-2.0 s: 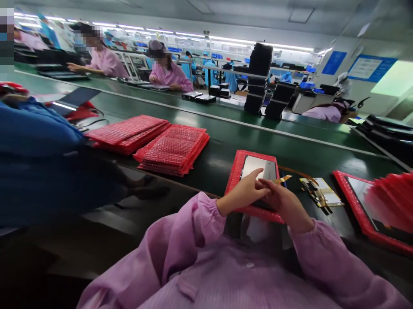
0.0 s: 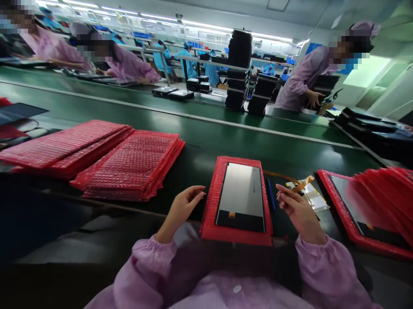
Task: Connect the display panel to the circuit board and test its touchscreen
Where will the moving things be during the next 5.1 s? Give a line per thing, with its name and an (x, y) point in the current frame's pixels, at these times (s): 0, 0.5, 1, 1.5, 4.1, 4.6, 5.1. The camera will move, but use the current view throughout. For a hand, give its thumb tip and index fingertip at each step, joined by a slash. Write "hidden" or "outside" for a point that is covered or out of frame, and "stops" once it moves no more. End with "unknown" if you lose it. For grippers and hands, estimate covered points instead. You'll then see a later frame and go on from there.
orange flex ribbon cable: (301, 185) (249, 192) (257, 190) (270, 186) outside hidden hidden
orange flex ribbon cable: (283, 176) (283, 176) (283, 176) (283, 176) (283, 176) (283, 176) (303, 174)
left hand: (205, 193)/(205, 189) (228, 228)/(235, 215) (229, 223)/(234, 214) (231, 221)/(235, 213) unknown
right hand: (281, 195)/(278, 188) (236, 204)/(238, 205) (242, 203)/(242, 201) (255, 201)/(253, 199) outside (341, 197)/(335, 193) (299, 175)/(302, 179)

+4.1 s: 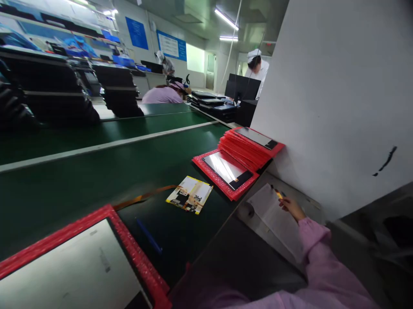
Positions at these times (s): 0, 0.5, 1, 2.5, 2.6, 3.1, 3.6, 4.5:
orange flex ribbon cable: (146, 197) (146, 197) (171, 190) (145, 233) (132, 237) (122, 251) (122, 254) (122, 256)
right hand: (278, 195)/(279, 200) (208, 190)/(205, 187) (167, 194)/(174, 195) (190, 208)/(183, 200) (190, 210)/(184, 201) (190, 211)/(185, 201) (191, 212)/(185, 201) (191, 213)/(181, 208)

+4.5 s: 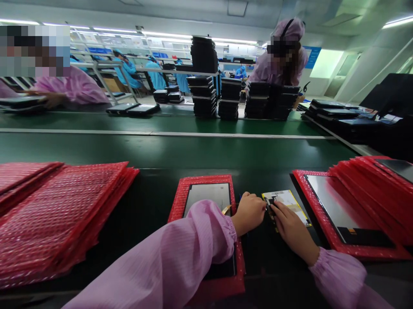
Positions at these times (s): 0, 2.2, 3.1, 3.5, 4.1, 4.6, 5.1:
orange flex ribbon cable: (227, 209) (232, 217) (213, 223) (201, 236) (213, 224) (207, 228) (208, 232)
left hand: (264, 209)/(263, 214) (272, 202)/(269, 181) (167, 250)/(172, 249) outside/(179, 295) (185, 284)/(196, 267) (177, 291)/(187, 282) (176, 291)/(187, 281)
right hand: (277, 217)/(269, 206) (276, 217)/(263, 210) (219, 284)/(210, 265) (176, 277)/(184, 272) (199, 255)/(199, 253) (194, 262)/(196, 265) (196, 263)/(196, 270)

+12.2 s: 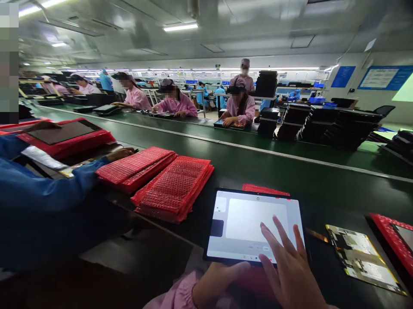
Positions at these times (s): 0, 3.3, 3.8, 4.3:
left hand: (248, 265)/(249, 243) (255, 267)/(254, 262) unknown
right hand: (264, 261)/(264, 233) (279, 276)/(276, 262) (316, 276)/(300, 236) (315, 278)/(303, 248)

